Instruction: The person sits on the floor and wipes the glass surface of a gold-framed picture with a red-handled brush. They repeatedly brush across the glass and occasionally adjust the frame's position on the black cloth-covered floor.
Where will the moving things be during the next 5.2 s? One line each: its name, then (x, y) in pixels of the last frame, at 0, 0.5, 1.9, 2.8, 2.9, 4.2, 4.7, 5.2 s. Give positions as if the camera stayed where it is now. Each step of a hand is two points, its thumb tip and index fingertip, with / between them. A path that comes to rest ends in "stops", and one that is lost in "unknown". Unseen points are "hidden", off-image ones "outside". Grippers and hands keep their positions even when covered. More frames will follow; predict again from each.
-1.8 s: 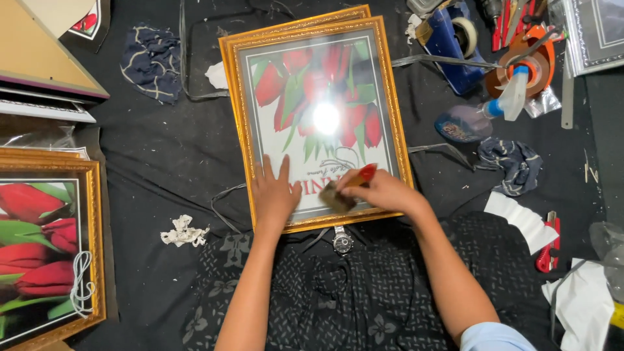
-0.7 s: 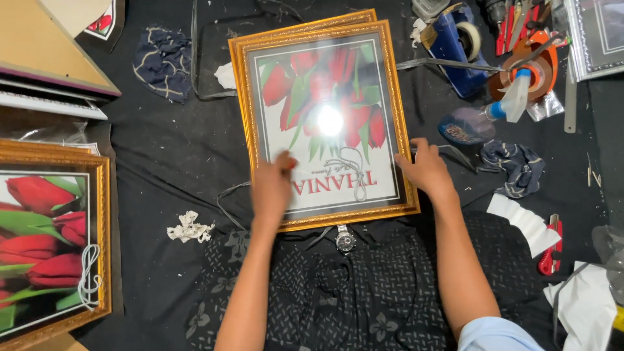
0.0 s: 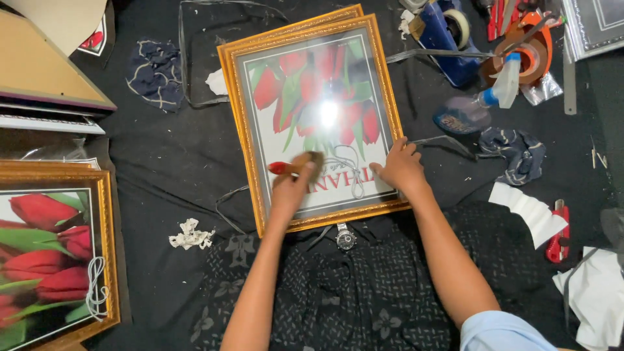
red-handled brush: (295, 166) (261, 162) (255, 159) (316, 170) (283, 165) (315, 171) (292, 162) (353, 147)
left hand: (320, 166)/(314, 169) (264, 172)/(256, 145) (259, 170)/(250, 147) (328, 169)/(320, 165) (291, 160)/(292, 148) (311, 188)/(322, 159) (291, 177)/(294, 149) (318, 172)/(305, 156)
right hand: (372, 166)/(404, 140) (370, 164)/(404, 140) (367, 162)/(403, 141) (367, 162)/(404, 141) (366, 162)/(404, 141) (366, 162)/(403, 142) (357, 163)/(381, 144) (349, 153)/(347, 147)

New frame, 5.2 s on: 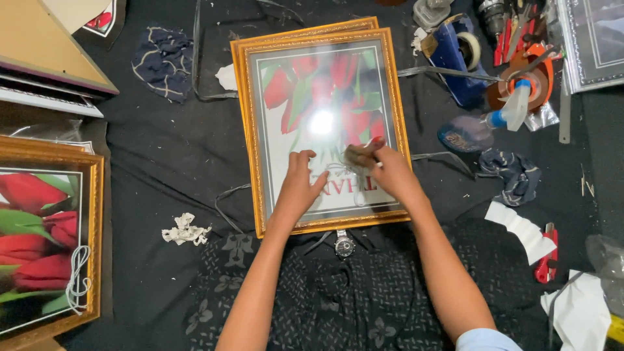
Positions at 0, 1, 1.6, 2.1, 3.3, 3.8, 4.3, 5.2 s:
red-handled brush: (364, 153) (361, 164) (394, 141) (357, 152) (299, 243) (388, 226) (265, 213) (354, 30)
left hand: (327, 174)/(315, 157) (283, 177)/(274, 158) (287, 176)/(276, 159) (282, 178)/(277, 161) (275, 180)/(276, 162) (274, 176)/(274, 154) (198, 155)/(190, 122) (293, 171)/(296, 158)
right hand: (359, 158)/(357, 152) (364, 174)/(364, 143) (392, 146)/(396, 127) (342, 154)/(347, 150) (301, 244)/(280, 230) (392, 232)/(388, 211) (257, 233)/(256, 224) (352, 33)/(361, 21)

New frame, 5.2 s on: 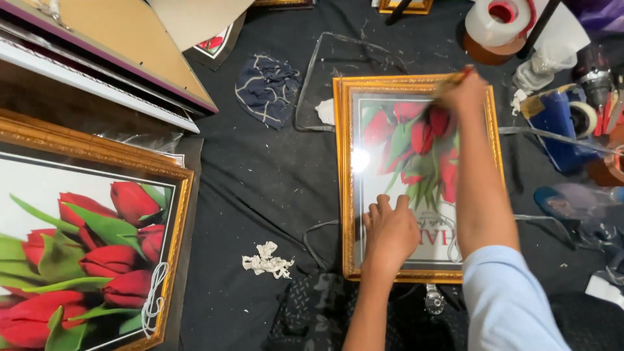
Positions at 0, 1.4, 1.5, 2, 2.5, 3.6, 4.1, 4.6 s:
red-handled brush: (452, 84) (415, 208) (421, 210) (404, 197) (535, 284) (470, 108) (499, 84) (469, 76)
left hand: (409, 218)/(407, 204) (412, 228)/(425, 200) (429, 217)/(427, 201) (398, 206)/(406, 183) (551, 297)/(545, 278) (461, 115)/(487, 102) (501, 94)/(491, 93) (470, 81)/(469, 76)
right hand: (450, 86)/(460, 76) (456, 238)/(461, 218) (453, 237)/(458, 217) (448, 241)/(451, 217) (537, 216)/(519, 201) (489, 220)/(516, 200) (480, 219)/(510, 201) (484, 218)/(513, 202)

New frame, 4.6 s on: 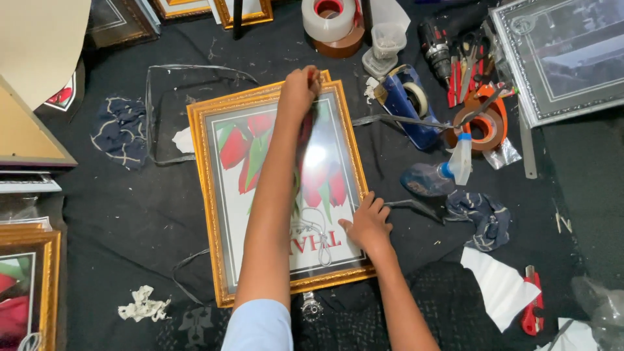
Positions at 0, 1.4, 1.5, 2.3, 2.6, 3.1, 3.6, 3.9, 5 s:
red-handled brush: (313, 78) (272, 97) (237, 106) (300, 89) (229, 109) (228, 103) (203, 151) (183, 148) (215, 265)
left hand: (315, 83)/(314, 78) (276, 95)/(273, 93) (239, 104)/(237, 102) (304, 89)/(298, 88) (221, 110)/(219, 109) (228, 102)/(226, 96) (211, 164)/(199, 157) (197, 153)/(197, 139) (220, 277)/(214, 269)

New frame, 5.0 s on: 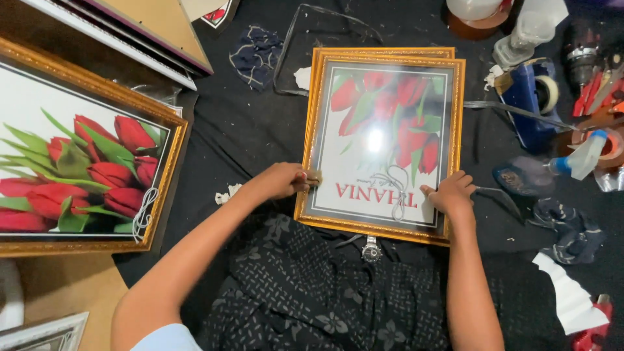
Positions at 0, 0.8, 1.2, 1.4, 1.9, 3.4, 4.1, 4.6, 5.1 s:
red-handled brush: (306, 178) (322, 226) (365, 232) (369, 230) (449, 256) (461, 138) (458, 100) (469, 68) (448, 34)
left hand: (308, 188)/(302, 182) (329, 236)/(329, 218) (367, 245)/(371, 228) (371, 235)/(370, 224) (443, 261)/(458, 253) (454, 147)/(457, 143) (449, 108)/(454, 102) (461, 76)/(465, 68) (453, 48)/(447, 40)
right hand: (423, 184)/(458, 177) (422, 185)/(460, 174) (423, 186)/(461, 174) (429, 186)/(461, 175) (459, 202)/(460, 204) (465, 201)/(462, 197) (433, 183)/(457, 185) stops

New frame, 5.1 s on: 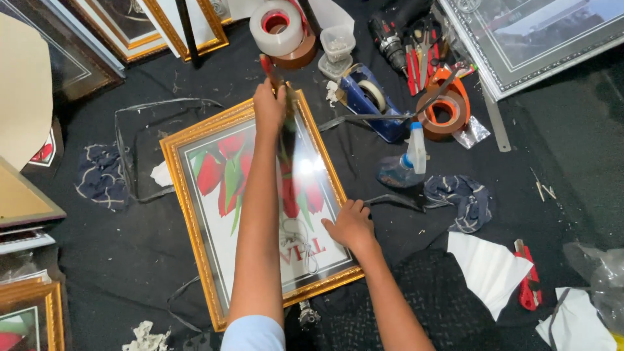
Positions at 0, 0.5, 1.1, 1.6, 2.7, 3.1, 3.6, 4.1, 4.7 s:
red-handled brush: (271, 76) (163, 130) (171, 206) (180, 299) (314, 247) (180, 282) (261, 267) (310, 208) (258, 280)
left hand: (283, 86)/(274, 81) (171, 139)/(162, 137) (184, 213)/(173, 208) (189, 303)/(181, 301) (326, 252)/(322, 255) (182, 284)/(188, 287) (259, 282)/(255, 269) outside (261, 307)/(232, 265)
right hand: (324, 220)/(349, 207) (324, 221)/(351, 208) (322, 221)/(350, 206) (323, 225)/(353, 207) (330, 224)/(355, 207) (324, 225)/(354, 208) (263, 285)/(257, 269) (299, 221)/(304, 207) (248, 300)/(240, 281)

